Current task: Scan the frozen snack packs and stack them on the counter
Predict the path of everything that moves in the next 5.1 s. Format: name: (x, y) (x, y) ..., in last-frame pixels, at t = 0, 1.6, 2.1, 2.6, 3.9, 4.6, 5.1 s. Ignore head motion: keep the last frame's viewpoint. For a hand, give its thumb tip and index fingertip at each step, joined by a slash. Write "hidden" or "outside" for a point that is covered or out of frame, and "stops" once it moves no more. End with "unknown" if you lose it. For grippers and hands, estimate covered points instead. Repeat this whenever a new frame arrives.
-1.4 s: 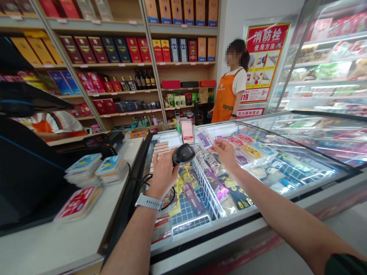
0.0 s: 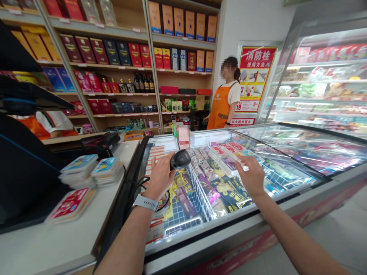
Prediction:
purple-label snack pack: (235, 158) (151, 212) stops
red-label snack pack: (70, 204) (70, 204) (70, 204) (70, 204) (56, 212) (70, 213) (82, 204)

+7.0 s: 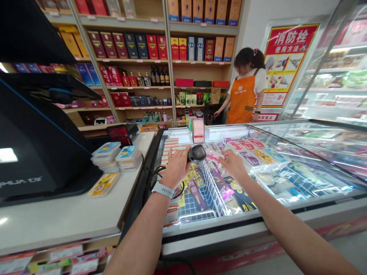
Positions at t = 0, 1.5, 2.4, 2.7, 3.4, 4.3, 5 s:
red-label snack pack: (216, 155) (215, 146) stops
right hand: (221, 157)/(222, 155) (221, 149)/(223, 151) stops

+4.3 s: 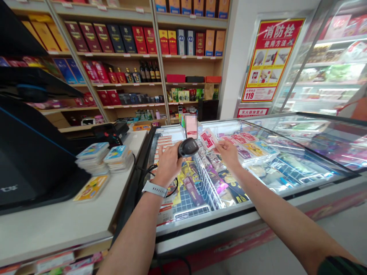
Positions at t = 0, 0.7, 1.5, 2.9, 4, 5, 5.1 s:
red-label snack pack: (208, 141) (207, 140) (208, 140) (211, 139) (250, 134) (240, 138) (238, 139)
right hand: (214, 143)/(215, 144) (214, 143)/(215, 144) (215, 143)/(216, 144) (218, 142)/(218, 144) (254, 138)/(255, 139) (246, 138)/(247, 138) (239, 139)/(239, 139)

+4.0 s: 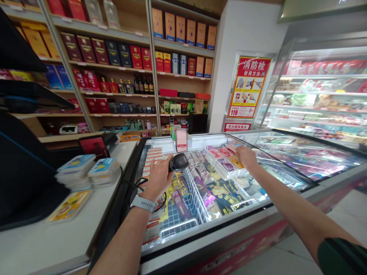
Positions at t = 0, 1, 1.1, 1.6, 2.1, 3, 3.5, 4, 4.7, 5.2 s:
red-label snack pack: (233, 148) (225, 152) stops
yellow-label snack pack: (69, 206) (69, 206) (69, 206) (69, 206) (69, 206) (70, 208) (70, 213) (75, 206) (70, 214) (55, 209)
right hand: (237, 152)/(238, 153) (230, 152)/(231, 152) (224, 153)/(224, 152) (195, 158)/(193, 156) (116, 190)/(115, 183) (61, 237)/(58, 224) (50, 246)/(60, 216) (65, 227)/(64, 230) (42, 244)/(74, 206) (42, 234)/(67, 208)

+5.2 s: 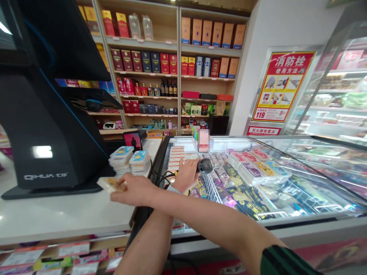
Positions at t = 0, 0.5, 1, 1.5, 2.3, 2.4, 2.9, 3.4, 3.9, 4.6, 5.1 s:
yellow-label snack pack: (112, 184) (189, 157) (228, 152) (229, 163) (226, 159) (226, 158) (226, 153) stops
right hand: (107, 200)/(119, 185) (202, 157)/(192, 161) (230, 156)/(230, 155) (233, 160)/(231, 159) unknown

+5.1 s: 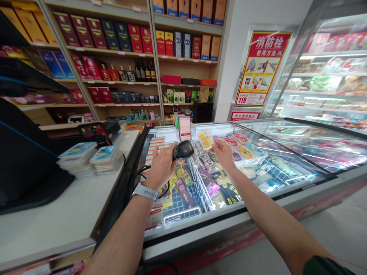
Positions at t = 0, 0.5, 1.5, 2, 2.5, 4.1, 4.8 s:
yellow-label snack pack: (205, 140) (208, 138) (231, 138) (230, 139) (230, 138) (226, 141) (226, 141)
left hand: (174, 159)/(177, 144) (175, 159)/(178, 145) (175, 160)/(180, 147) (175, 161)/(180, 147) (175, 161)/(179, 150) stops
right hand: (211, 143)/(210, 142) (213, 143)/(213, 143) (234, 142)/(234, 143) (233, 143)/(234, 145) (231, 141)/(231, 142) (122, 160)/(123, 149) (106, 167)/(104, 155)

